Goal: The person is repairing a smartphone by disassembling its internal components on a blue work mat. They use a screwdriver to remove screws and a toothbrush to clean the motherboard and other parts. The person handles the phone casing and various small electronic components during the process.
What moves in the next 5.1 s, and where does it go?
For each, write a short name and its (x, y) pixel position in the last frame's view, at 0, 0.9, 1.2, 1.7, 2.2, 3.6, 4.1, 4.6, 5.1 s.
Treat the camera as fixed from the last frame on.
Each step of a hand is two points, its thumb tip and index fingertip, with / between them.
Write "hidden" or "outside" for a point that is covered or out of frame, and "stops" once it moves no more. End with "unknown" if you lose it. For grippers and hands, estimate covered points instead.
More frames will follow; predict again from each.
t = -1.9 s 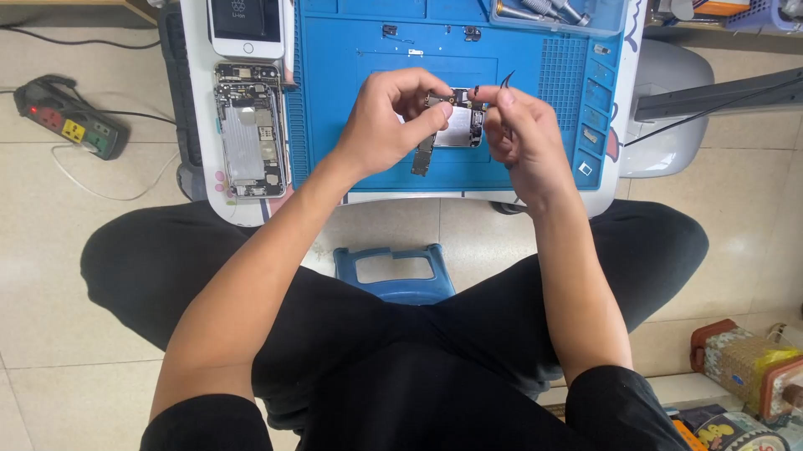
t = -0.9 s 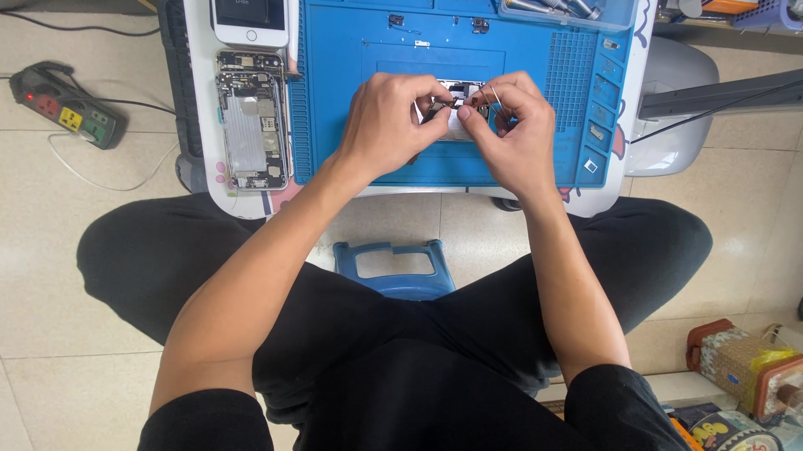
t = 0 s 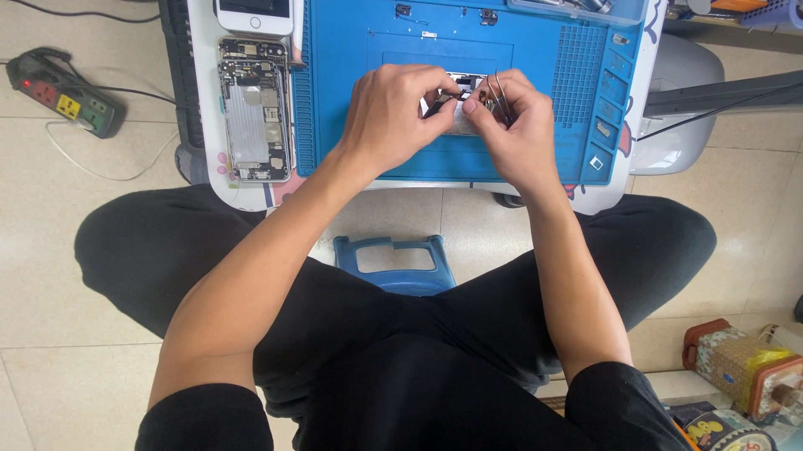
phone motherboard: (438, 101) (433, 95) (415, 50) (431, 124) (426, 124) outside outside outside (369, 9)
curved metal tweezers: (498, 98) (501, 97) (510, 94) (509, 91) (510, 91) (432, 78) (407, 66) (416, 53) (464, 47)
left hand: (451, 101)/(455, 94) (446, 93)/(447, 93) (432, 54)/(434, 26) (461, 96)/(462, 94) (457, 88)/(456, 95) outside outside outside outside
right hand: (467, 101)/(472, 109) (471, 101)/(472, 105) (473, 94)/(473, 100) (474, 95)/(475, 104) (477, 94)/(474, 105) (425, 68)/(412, 65) (410, 56)/(408, 55) (410, 52)/(411, 54) (444, 37)/(439, 34)

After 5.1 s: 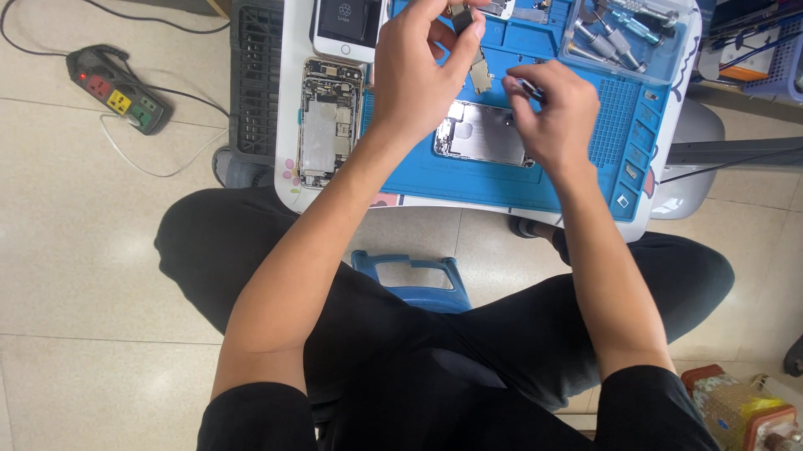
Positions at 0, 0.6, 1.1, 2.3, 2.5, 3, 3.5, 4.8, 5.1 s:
phone motherboard: (473, 53) (536, 141) (539, 151) (544, 176) (544, 176) (547, 139) (507, 121) (439, 60) (438, 57)
curved metal tweezers: (528, 89) (626, 121) (651, 119) (621, 136) (618, 137) (611, 127) hidden (450, 156) (432, 149)
empty silver phone casing: (484, 134) (484, 134) (484, 134) (484, 134) (484, 134) (484, 134) (501, 143) (431, 142) (422, 134)
left hand: (477, 21)/(485, 6) (549, 133)/(549, 100) (544, 139)/(560, 116) (553, 168)/(569, 124) (553, 170)/(571, 123) (541, 159)/(550, 130) (519, 127)/(512, 105) outside outside
right hand: (511, 79)/(507, 76) (576, 117)/(574, 121) (609, 127)/(601, 92) (564, 151)/(573, 148) (563, 157)/(566, 144) (564, 137)/(568, 138) (513, 175)/(524, 120) (421, 187)/(459, 160) (400, 173)/(443, 154)

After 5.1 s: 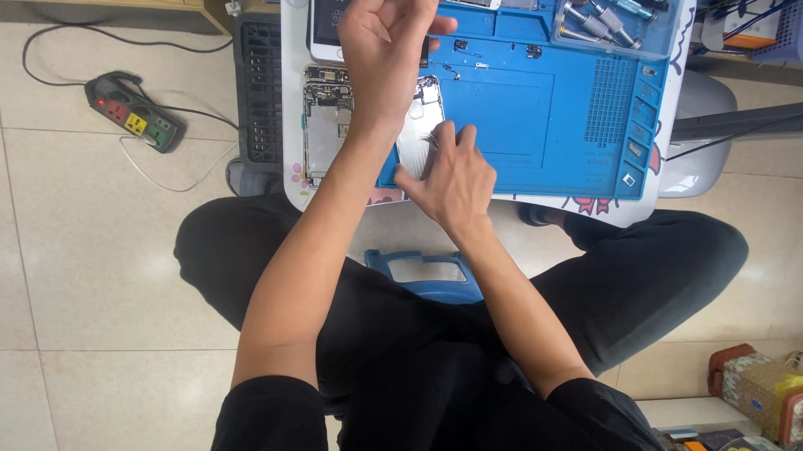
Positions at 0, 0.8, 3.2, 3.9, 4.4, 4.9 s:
phone motherboard: (424, 50) (515, 138) stops
curved metal tweezers: (430, 142) (629, 119) (672, 66) stops
left hand: outside (524, 117)/(511, 93) (524, 159)/(517, 115) stops
right hand: (401, 168)/(442, 146) (600, 126)/(591, 119) unknown

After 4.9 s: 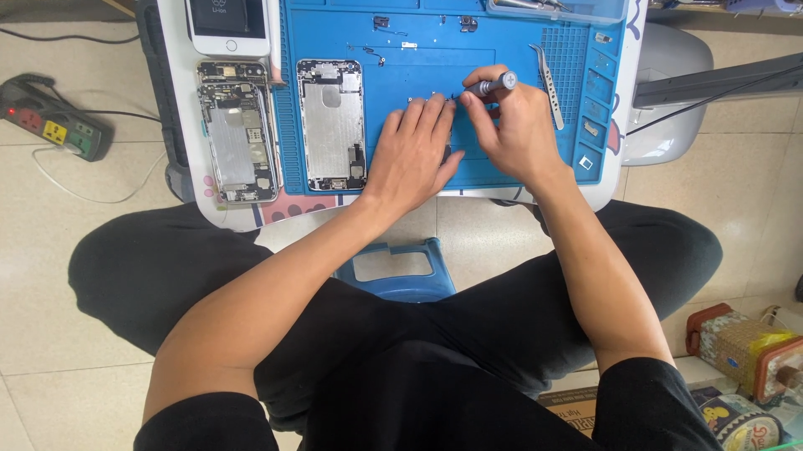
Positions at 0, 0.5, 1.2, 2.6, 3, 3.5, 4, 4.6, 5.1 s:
silver precision screwdriver: (489, 85) (482, 86) (468, 88) (463, 94) (464, 93) (463, 94) (471, 90) (482, 85) (565, 24)
right hand: (466, 95)/(468, 84) (460, 94)/(465, 87) (459, 72)/(476, 84) (475, 80)/(467, 68) (471, 80)/(467, 67) (473, 78)/(467, 67) (466, 80)/(469, 69) (475, 84)/(483, 75) (535, 18)/(559, 18)

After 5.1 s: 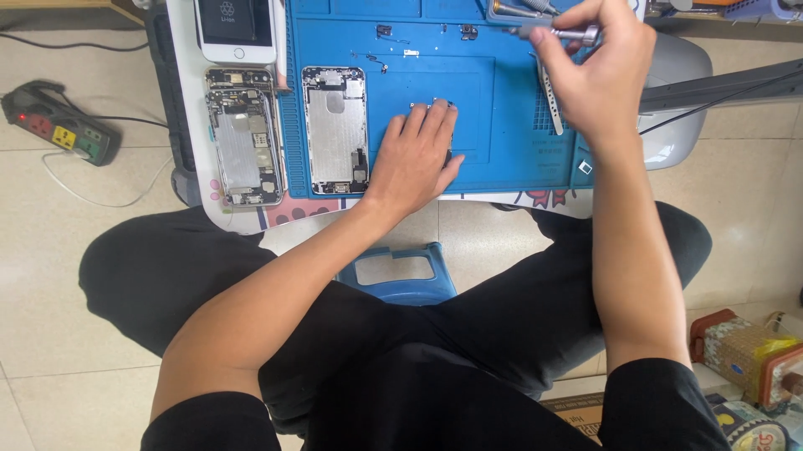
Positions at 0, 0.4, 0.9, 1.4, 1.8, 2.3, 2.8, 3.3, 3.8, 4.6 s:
curved metal tweezers: (551, 98) (551, 98) (551, 98) (551, 98) (555, 94) (494, 145) (495, 116) stops
silver precision screwdriver: (561, 34) outside outside outside outside outside outside outside hidden hidden
left hand: (464, 157)/(452, 109) (463, 157)/(451, 109) (465, 157)/(452, 108) (465, 157)/(452, 107) (462, 157)/(455, 111) (464, 166)/(453, 112) (468, 172)/(453, 113) stops
right hand: (533, 28)/(556, 28) outside outside (558, 64)/(563, 47) (556, 113)/(547, 99) (465, 157)/(477, 126) (483, 109)/(482, 93) (478, 112)/(479, 106) stops

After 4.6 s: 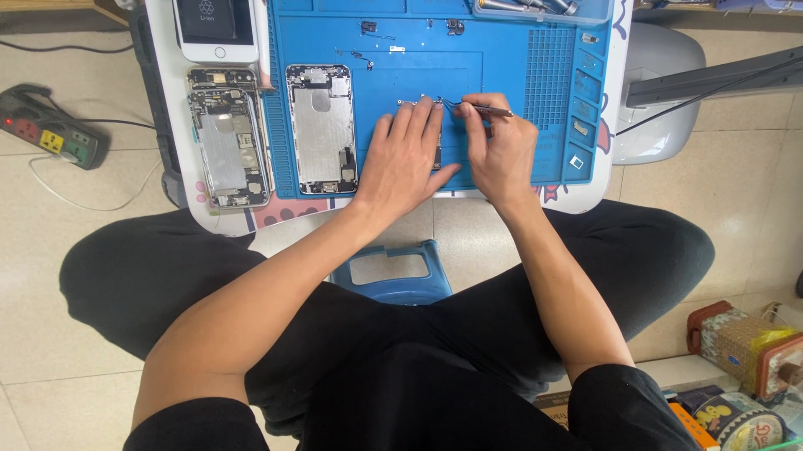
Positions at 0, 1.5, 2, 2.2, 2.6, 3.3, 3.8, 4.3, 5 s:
curved metal tweezers: (478, 109) (475, 108) (476, 106) (478, 102) (477, 101) (478, 100) (479, 100) (502, 85) (528, 59)
right hand: (467, 104)/(463, 103) (464, 105)/(459, 103) (464, 101)/(459, 100) (469, 97)/(462, 95) (467, 98)/(461, 94) (469, 96)/(463, 93) (469, 96)/(463, 94) (490, 79)/(482, 77) (517, 52)/(504, 61)

